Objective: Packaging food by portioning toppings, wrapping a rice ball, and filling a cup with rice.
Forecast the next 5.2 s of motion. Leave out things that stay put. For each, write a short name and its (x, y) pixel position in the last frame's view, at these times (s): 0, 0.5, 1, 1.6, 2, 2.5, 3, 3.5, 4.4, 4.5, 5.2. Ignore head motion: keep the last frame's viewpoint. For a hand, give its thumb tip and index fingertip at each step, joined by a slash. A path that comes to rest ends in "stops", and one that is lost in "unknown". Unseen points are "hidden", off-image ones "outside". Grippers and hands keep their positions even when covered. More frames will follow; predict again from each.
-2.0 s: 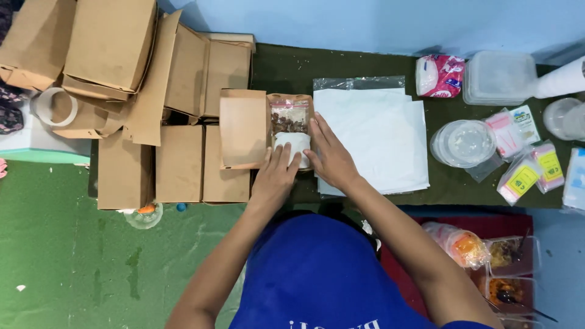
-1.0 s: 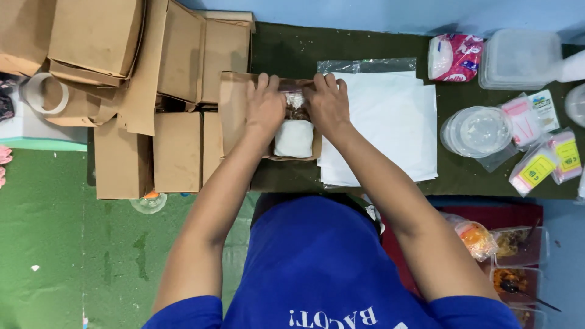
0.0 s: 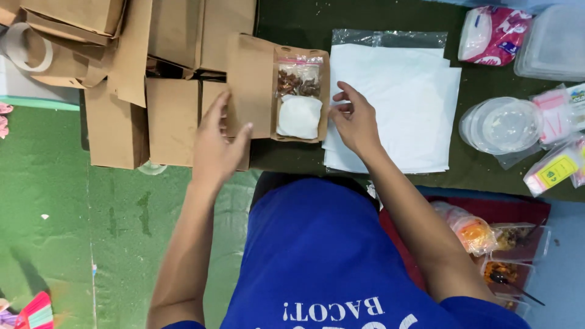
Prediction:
brown cardboard food box: (277, 90) (299, 88) (298, 86) (300, 90) (299, 90) (303, 91) (305, 115) (220, 129) (168, 123) stops
brown cardboard food box: (78, 14) (78, 14) (78, 14) (78, 14) (78, 14) (78, 14) (78, 14) (78, 14) (78, 14) (78, 14) outside
left hand: (250, 127)/(228, 89) (300, 145)/(320, 116) (305, 142)/(321, 108) (292, 138)/(300, 129) (290, 139)/(297, 128) (296, 145)/(273, 109) (321, 176)/(276, 142) (228, 191)/(179, 153) (185, 190)/(129, 152) (182, 184)/(125, 150) (114, 20)/outside
right hand: (332, 111)/(341, 85) (328, 115)/(333, 90) (327, 121)/(329, 94) (322, 131)/(325, 115) (319, 126)/(328, 103) (314, 128)/(322, 106) (327, 158)/(331, 130) (228, 183)/(237, 152) (205, 184)/(218, 157) (223, 188)/(233, 162) (341, 173)/(353, 147)

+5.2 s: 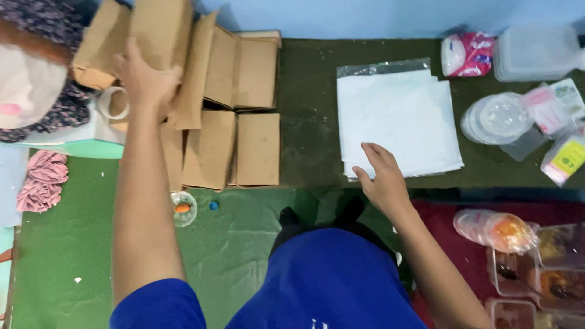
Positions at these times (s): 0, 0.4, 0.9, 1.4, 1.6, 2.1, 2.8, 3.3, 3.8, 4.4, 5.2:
brown cardboard food box: (161, 35) (269, 82) (323, 108) (301, 111) (297, 109) (290, 106) (303, 110) (303, 110) (303, 110) hidden hidden
clear plastic cup: (503, 116) (503, 116) (503, 116) (503, 116) (503, 116) (503, 116) (503, 116) (503, 116) (503, 116) (488, 193) (466, 313)
left hand: (177, 69)/(132, 37) (290, 131)/(250, 101) (344, 138)/(306, 122) (257, 122)/(253, 133) (255, 128)/(246, 122) (259, 129)/(246, 119) (325, 171)/(322, 167) (440, 209)/(443, 201) (512, 159)/(547, 117) unknown
right hand: (356, 169)/(363, 145) (351, 154)/(356, 126) (343, 138)/(339, 124) (337, 139)/(339, 119) (337, 141)/(342, 122) (332, 139)/(340, 119) (391, 196)/(393, 195) (464, 272)/(487, 270) (450, 300)/(470, 303) (411, 324)/outside outside

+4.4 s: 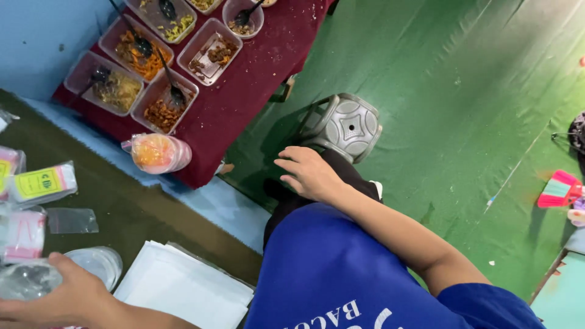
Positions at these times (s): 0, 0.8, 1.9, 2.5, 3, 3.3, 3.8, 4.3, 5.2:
clear plastic cup: (134, 228) (231, 161) (334, 28) outside outside outside outside outside outside
right hand: (281, 179)/(275, 163) (309, 147)/(309, 131) outside outside outside outside outside outside outside

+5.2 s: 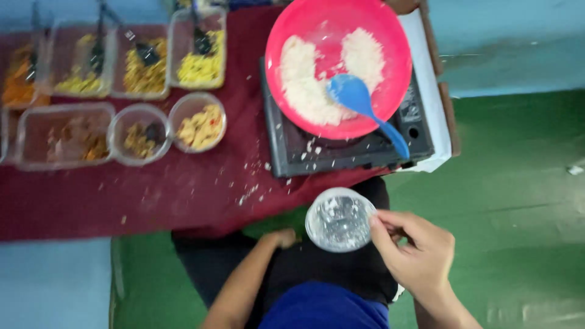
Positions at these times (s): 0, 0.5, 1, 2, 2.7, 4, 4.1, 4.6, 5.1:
clear plastic cup: (340, 219) (320, 154) (321, 193) (281, 182) (264, 99) (298, 90) (297, 92) (297, 89) (309, 92)
blue rice paddle: (359, 101) (359, 101) (359, 101) (357, 107) (388, 43) (361, 70) (350, 80) (351, 86) (341, 75)
right hand: (373, 218)/(373, 215) (355, 151)/(353, 139) (355, 187)/(355, 185) (380, 160)/(385, 152) (422, 78)/(421, 67) (375, 95)/(376, 104) (371, 102)/(368, 109) (379, 101)/(375, 98) (378, 114)/(369, 100)

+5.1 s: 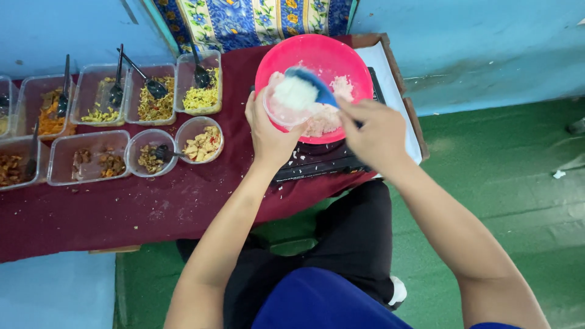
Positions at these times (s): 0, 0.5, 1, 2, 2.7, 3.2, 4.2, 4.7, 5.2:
clear plastic cup: (290, 101) (282, 101) (284, 102) (282, 102) (285, 104) (283, 119) (259, 206) (271, 200) (274, 207)
blue rice paddle: (318, 90) (354, 67) (344, 90) (330, 99) (316, 74) (320, 95) (282, 200) (289, 200) (286, 212)
left hand: (311, 122)/(268, 85) (304, 118)/(260, 87) (304, 119)/(263, 88) (305, 120)/(260, 86) (307, 125)/(264, 89) (303, 142)/(262, 97) (232, 199)/(258, 183) (242, 190)/(264, 176) (243, 195)/(278, 185)
right hand: (345, 113)/(337, 102) (375, 99)/(369, 81) (361, 106)/(361, 110) (349, 107)/(345, 103) (347, 104)/(339, 103) (351, 124)/(345, 112) (314, 210)/(305, 194) (319, 215)/(313, 195) (313, 221)/(304, 207)

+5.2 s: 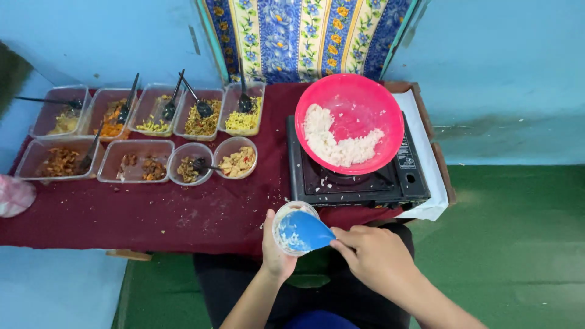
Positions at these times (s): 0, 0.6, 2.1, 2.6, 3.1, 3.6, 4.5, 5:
clear plastic cup: (296, 228) (299, 223) (294, 211) (289, 219) (292, 221) (296, 220) (297, 224) (299, 226)
blue rice paddle: (309, 232) (311, 225) (311, 206) (309, 218) (312, 220) stops
left hand: (268, 212)/(302, 208) (271, 207)/(307, 212) (271, 204)/(287, 194) (262, 209)/(288, 200) (270, 206)/(292, 205) (270, 204)/(298, 207) (275, 207)/(299, 214) (279, 210)/(299, 204)
right hand: (335, 245)/(327, 230) (338, 237)/(327, 225) (335, 222)/(333, 213) (334, 233)/(329, 224) stops

